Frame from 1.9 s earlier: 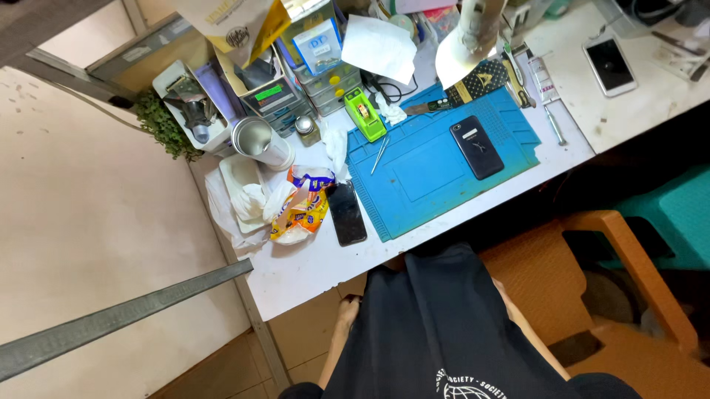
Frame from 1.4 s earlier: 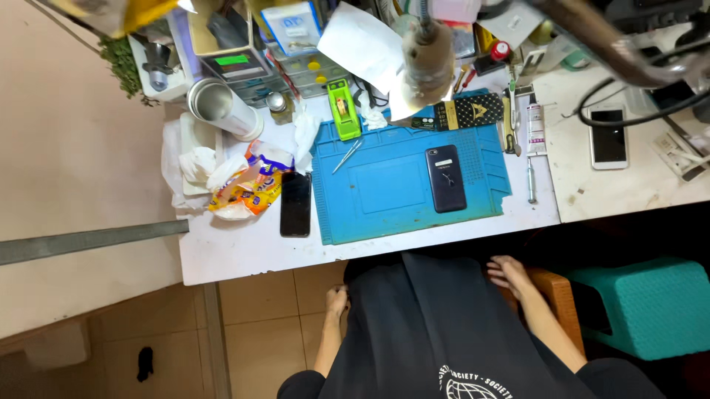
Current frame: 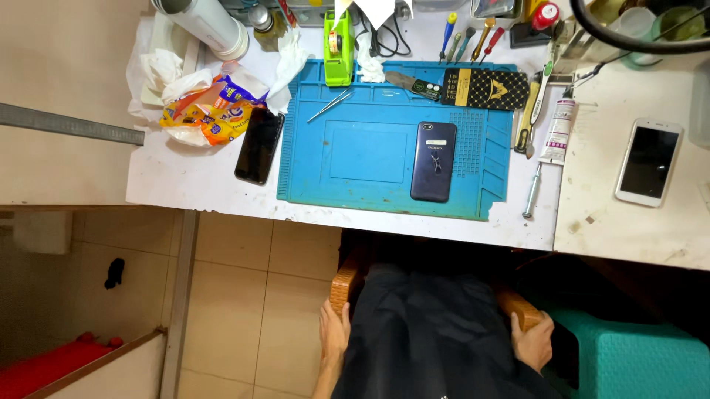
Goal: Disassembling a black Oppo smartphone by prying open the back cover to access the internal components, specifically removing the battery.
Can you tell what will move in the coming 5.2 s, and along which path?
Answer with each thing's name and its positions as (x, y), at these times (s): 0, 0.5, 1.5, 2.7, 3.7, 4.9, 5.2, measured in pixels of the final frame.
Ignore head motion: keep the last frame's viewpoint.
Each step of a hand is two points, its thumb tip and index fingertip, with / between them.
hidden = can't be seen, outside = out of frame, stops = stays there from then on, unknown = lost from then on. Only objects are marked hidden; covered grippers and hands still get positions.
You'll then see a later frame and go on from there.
black Oppo smartphone: (434, 162) (434, 162) (434, 162) (434, 162) (434, 162) (434, 162) (449, 156)
orange plastic armchair: (433, 316) (444, 327) (467, 310) hidden hidden hidden hidden
left hand: (346, 304)/(331, 298) (356, 310)/(335, 306) (344, 294)/(357, 311) (398, 236)/(390, 232) (436, 178)/(433, 167) stops
right hand: (513, 315)/(543, 315) (532, 326)/(566, 328) (547, 284)/(579, 292) (672, 190)/(653, 209) (530, 178)/(536, 137) (485, 167)/(528, 93) (465, 156)/(519, 72)

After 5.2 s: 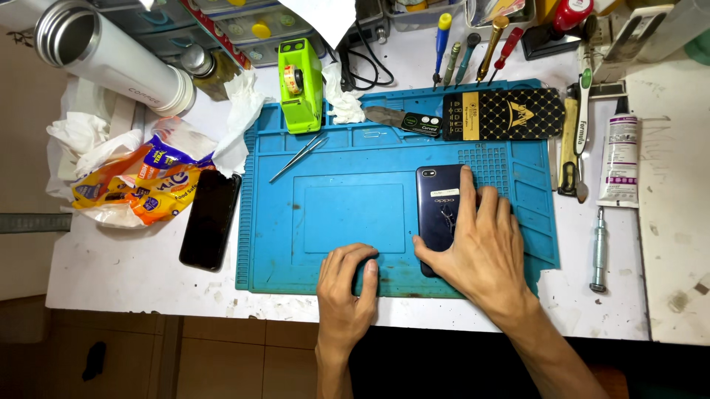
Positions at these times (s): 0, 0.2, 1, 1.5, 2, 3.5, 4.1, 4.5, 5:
black Oppo smartphone: (442, 218) (449, 213) (469, 262) (479, 253) (489, 259) (486, 276) (487, 291) (476, 306) (481, 310)
left hand: (370, 262)/(375, 253) (369, 263)/(374, 254) (432, 257)/(427, 227) (463, 281)/(446, 254) (471, 285)/(447, 255) (402, 265)/(409, 262) (404, 270)/(415, 265) (396, 279)/(412, 270) (453, 258)/(468, 248)
right hand: (415, 240)/(468, 166) (430, 248)/(477, 162) (496, 293)/(448, 224) (503, 243)/(455, 249) (505, 246)/(463, 257) (538, 260)/(485, 261) (534, 272)/(478, 272) (520, 299)/(450, 285) (498, 297)/(453, 329)

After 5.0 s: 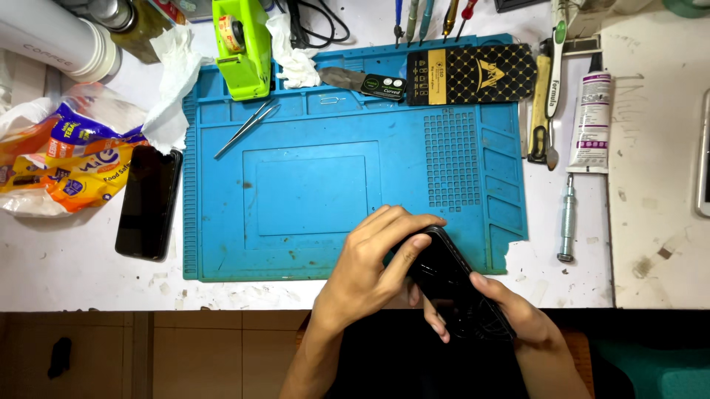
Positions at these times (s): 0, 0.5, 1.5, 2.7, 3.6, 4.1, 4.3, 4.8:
black Oppo smartphone: (455, 286) (474, 275) (451, 263) (473, 268) (465, 289) (474, 282) (475, 285) (437, 307)
left hand: (423, 235)/(439, 223) (443, 226)/(449, 234) (430, 241)/(427, 253) (461, 244)/(448, 263) (428, 277)/(438, 265) (443, 270)/(435, 257) (448, 288)/(453, 260) (451, 267)/(422, 263)
right hand: (472, 274)/(425, 310) (493, 272)/(429, 252) (472, 278)/(441, 291) (478, 277)/(449, 290) (499, 326)/(426, 266) (502, 312)/(433, 260) (500, 322)/(433, 250) (436, 340)/(409, 267)

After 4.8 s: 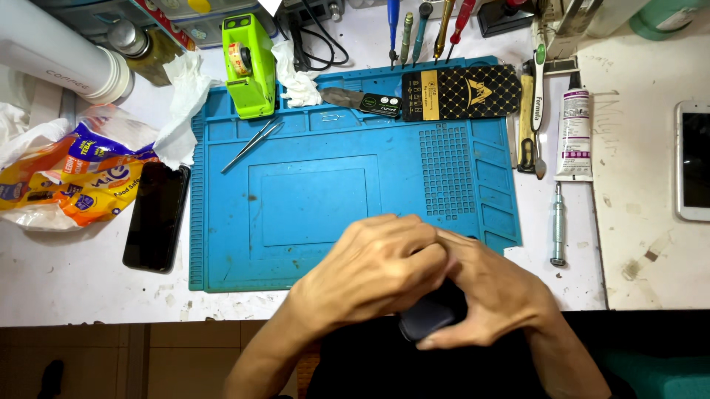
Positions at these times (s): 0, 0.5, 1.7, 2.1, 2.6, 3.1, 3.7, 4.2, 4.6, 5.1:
black Oppo smartphone: (435, 310) (448, 273) (460, 266) (461, 261) (485, 274) (481, 285) (505, 266) (501, 264) (503, 268) (502, 273)
metal pry blade with black handle: (362, 101) (362, 101) (362, 101) (362, 101) (362, 101) (362, 101) (386, 101) (383, 167) (390, 226) (448, 252)
left hand: (447, 271)/(419, 269) (439, 322)/(427, 222) (467, 311)/(438, 217) (478, 303)/(428, 214) (438, 267)/(452, 251) (441, 251)/(455, 250) (376, 112)/(376, 100) (376, 193)/(362, 145) (410, 234)/(400, 237) (435, 255)/(445, 248)
right hand: (435, 343)/(407, 274) (449, 320)/(439, 226) (468, 321)/(450, 216) (477, 304)/(444, 219) (539, 276)/(449, 267) (530, 275)/(444, 274) (560, 269)/(452, 252) (550, 273)/(451, 246) (552, 280)/(454, 254) (563, 289)/(458, 257)

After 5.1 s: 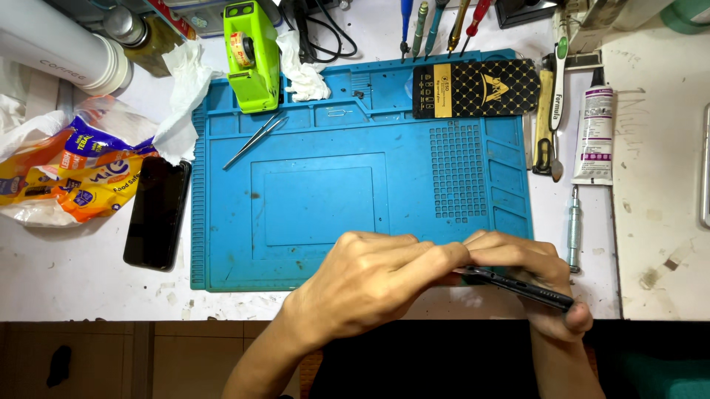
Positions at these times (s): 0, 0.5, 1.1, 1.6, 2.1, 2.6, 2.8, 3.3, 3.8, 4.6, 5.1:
black Oppo smartphone: (516, 288) (519, 289) (513, 285) (516, 282) (514, 284) (510, 287) (511, 283) (509, 275) (507, 279) (511, 274) (514, 269)
metal pry blade with black handle: (461, 272) (469, 277) hidden hidden hidden hidden hidden hidden hidden (371, 324) (386, 336)
left hand: (445, 268)/(455, 261) (446, 262)/(453, 269) (455, 261)/(453, 267) (446, 257)/(451, 265) (437, 260)/(446, 266) (425, 262)/(446, 270) (430, 259)/(450, 269) (446, 268)/(451, 263) (437, 265)/(442, 261) (455, 263)/(443, 245) (466, 257)/(441, 238)
right hand: (585, 312)/(467, 267) (584, 309)/(469, 269) (570, 303)/(464, 267) (572, 297)/(465, 267) (568, 299)/(462, 268) (559, 306)/(455, 272) (563, 301)/(459, 270) (557, 297)/(457, 262) (561, 302)/(456, 259) (568, 300)/(454, 249) (565, 295)/(449, 246)

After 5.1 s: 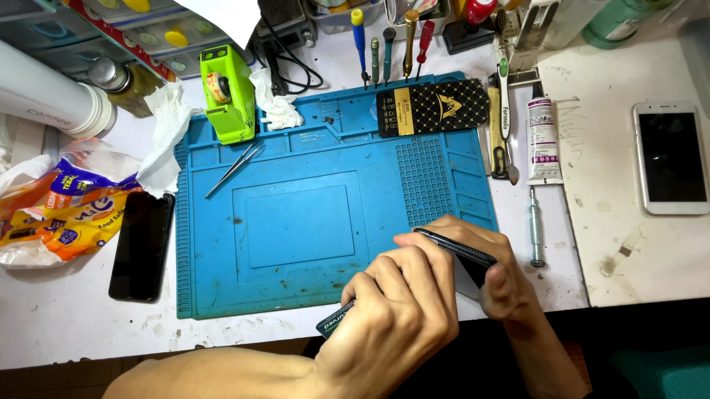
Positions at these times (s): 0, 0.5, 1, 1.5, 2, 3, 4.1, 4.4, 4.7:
metal pry blade with black handle: (337, 319) hidden hidden hidden hidden hidden (308, 308) (324, 315) hidden
left hand: (412, 248)/(392, 234) (394, 230)/(407, 227) (402, 231)/(416, 245) (403, 234)/(414, 251) (395, 239)/(396, 249) (384, 255)/(390, 252) (396, 253)/(392, 248) (405, 255)/(390, 246) (395, 240)/(395, 238)
right hand: (497, 272)/(409, 245) (506, 260)/(424, 244) (515, 265)/(423, 252) (514, 274)/(417, 254) (502, 267)/(415, 253) (496, 281)/(409, 251) (494, 279)/(407, 251) (495, 285)/(404, 249) (498, 276)/(409, 243)

